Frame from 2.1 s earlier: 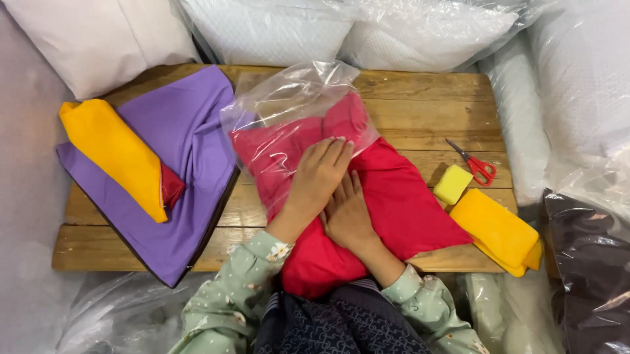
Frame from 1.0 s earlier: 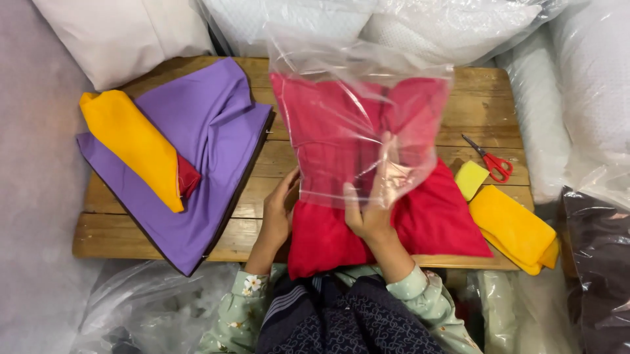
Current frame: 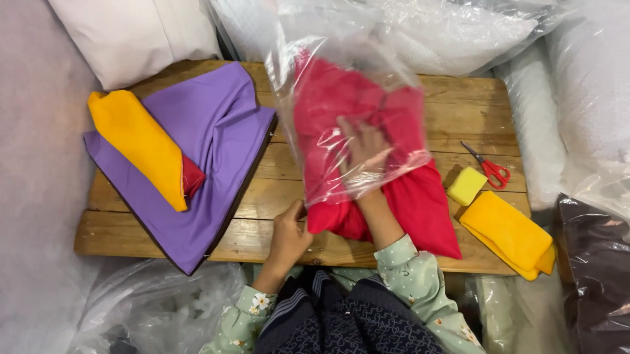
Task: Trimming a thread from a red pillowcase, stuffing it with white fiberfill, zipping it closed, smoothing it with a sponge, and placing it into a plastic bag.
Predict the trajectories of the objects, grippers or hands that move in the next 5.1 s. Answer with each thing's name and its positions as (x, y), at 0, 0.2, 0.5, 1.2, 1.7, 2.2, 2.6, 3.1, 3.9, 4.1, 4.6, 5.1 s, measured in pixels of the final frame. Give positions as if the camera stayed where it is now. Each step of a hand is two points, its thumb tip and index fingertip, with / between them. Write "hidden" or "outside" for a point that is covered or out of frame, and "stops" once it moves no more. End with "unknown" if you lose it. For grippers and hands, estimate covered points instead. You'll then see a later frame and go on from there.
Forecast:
red stuffed pillow: (366, 162) (356, 169) (355, 185) (343, 176) (353, 172) (346, 168) (348, 170) (340, 142) (340, 159) (340, 160) (352, 148) (351, 139)
clear plastic zip bag: (352, 118) (340, 127) (332, 140) (335, 129) (354, 143) (347, 142) (349, 148) (340, 136) (342, 152) (342, 152) (352, 142) (350, 141)
left hand: (312, 216)/(314, 209) (296, 229)/(298, 204) (297, 202)/(302, 191) (365, 182)/(384, 159) (391, 222)/(412, 206) (350, 221)/(371, 206) (325, 217)/(310, 182) (320, 229)/(341, 196) (341, 265)/(337, 259) (348, 244)/(349, 240) (383, 233)/(375, 175) (375, 190)/(389, 143)
right hand: (343, 149)/(340, 120) (316, 177)/(311, 145) (340, 239)/(326, 215) (389, 214)/(384, 202) (377, 174)/(376, 154) (372, 159)/(382, 135) (342, 233)/(328, 209) (327, 192)/(321, 162) (345, 255)/(319, 229) (357, 248)/(362, 244) (419, 204)/(423, 193) (392, 224)/(384, 231)

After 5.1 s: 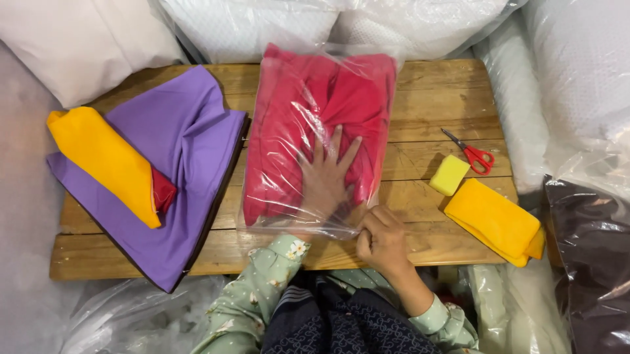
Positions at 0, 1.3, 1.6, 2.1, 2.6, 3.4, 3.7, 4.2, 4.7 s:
red stuffed pillow: (320, 138) (329, 121) (331, 123) (318, 139) (319, 137) (319, 143) (317, 144) (311, 161) (372, 125)
clear plastic zip bag: (320, 140) (330, 138) (332, 138) (320, 156) (319, 155) (320, 156) (318, 159) (313, 174) (386, 162)
left hand: (352, 187)/(360, 138) (323, 179)/(327, 149) (328, 208)/(313, 162) (308, 281)/(282, 242) (311, 148)/(304, 111) (326, 118)/(314, 90) (325, 122)/(312, 91) (263, 177)/(230, 155) (342, 191)/(324, 158)
right hand: (368, 224)/(359, 231) (304, 242)/(290, 231) (368, 207)/(359, 195) (406, 243)/(395, 222) (394, 140)/(390, 106) (329, 111)/(336, 90) (329, 113)/(335, 89) (373, 188)/(399, 162) (402, 190)/(418, 106)

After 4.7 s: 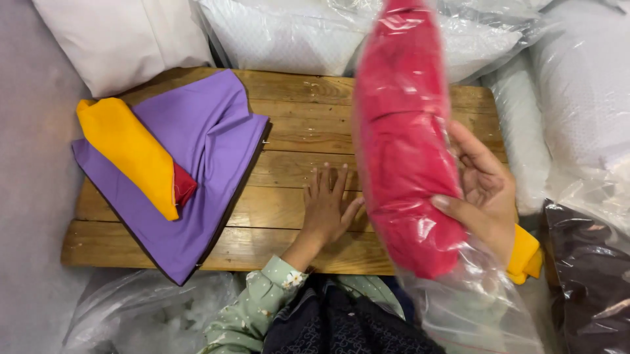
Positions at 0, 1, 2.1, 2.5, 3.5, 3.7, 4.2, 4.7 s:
red stuffed pillow: (408, 138) (319, 170) (317, 169) (318, 173) (316, 165) (317, 163) (348, 144) (346, 166)
clear plastic zip bag: (418, 172) (319, 180) (317, 180) (318, 182) (318, 176) (318, 175) (348, 155) (346, 178)
left hand: (361, 199)/(345, 166) (324, 133)/(312, 102) (318, 141)/(305, 111) (315, 194)/(293, 160) (273, 221)/(248, 196) (279, 221)/(251, 198) (286, 221)/(273, 209) (281, 233)/(271, 229)
right hand: (433, 199)/(452, 124) (329, 142)/(336, 114) (325, 144)/(329, 116) (337, 192)/(344, 162) (378, 209)/(389, 180) (364, 226)/(380, 194) (403, 224)/(434, 198) (427, 221)/(440, 205)

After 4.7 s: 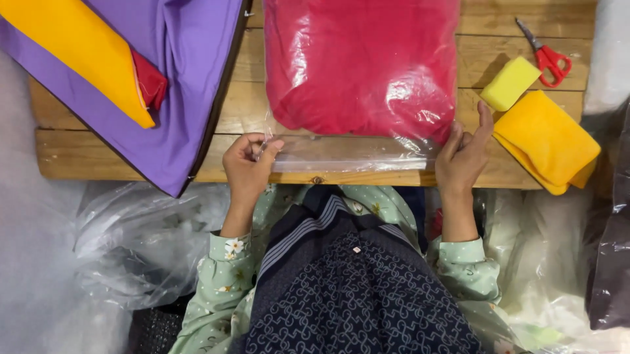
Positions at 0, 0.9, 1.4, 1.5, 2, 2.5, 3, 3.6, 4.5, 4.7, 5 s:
red stuffed pillow: (361, 49) (363, 62) (364, 58) (362, 57) (360, 27) (359, 12) (358, 13) (355, 0) outside outside outside
clear plastic zip bag: (360, 67) (365, 80) (366, 77) (364, 75) (362, 47) (358, 30) (358, 32) (352, 21) (357, 7) (356, 6) (367, 4)
left hand: (279, 141)/(268, 137) (306, 169)/(306, 175) (331, 174)/(326, 174) (334, 169)/(328, 172) (344, 158)/(338, 155) (351, 145)/(344, 141) (350, 129)/(348, 136) (329, 125)/(333, 132) (348, 109)/(356, 111) (336, 113)/(344, 113) (308, 113)/(312, 108)
right hand: (460, 125)/(483, 103) (352, 193)/(327, 188) (352, 163)/(345, 187) (354, 165)/(350, 183) (356, 148)/(358, 155) (347, 129)/(349, 139) (356, 129)/(351, 142) (390, 193)/(418, 190) (418, 123)/(397, 129) (415, 123)/(399, 125) (449, 114)/(428, 120)

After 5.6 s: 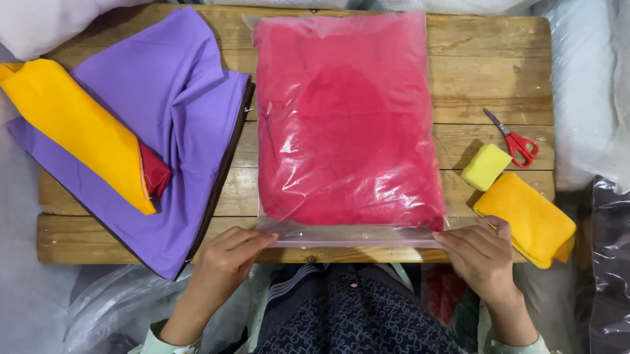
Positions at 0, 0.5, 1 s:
red stuffed pillow: (346, 123) (341, 146) (340, 152)
clear plastic zip bag: (346, 131) (341, 149) (340, 163)
left hand: (264, 244)/(275, 235) (265, 258)/(269, 257) (342, 188)/(318, 137)
right hand: (439, 237)/(436, 236) (449, 250)/(446, 244) (414, 162)/(428, 128)

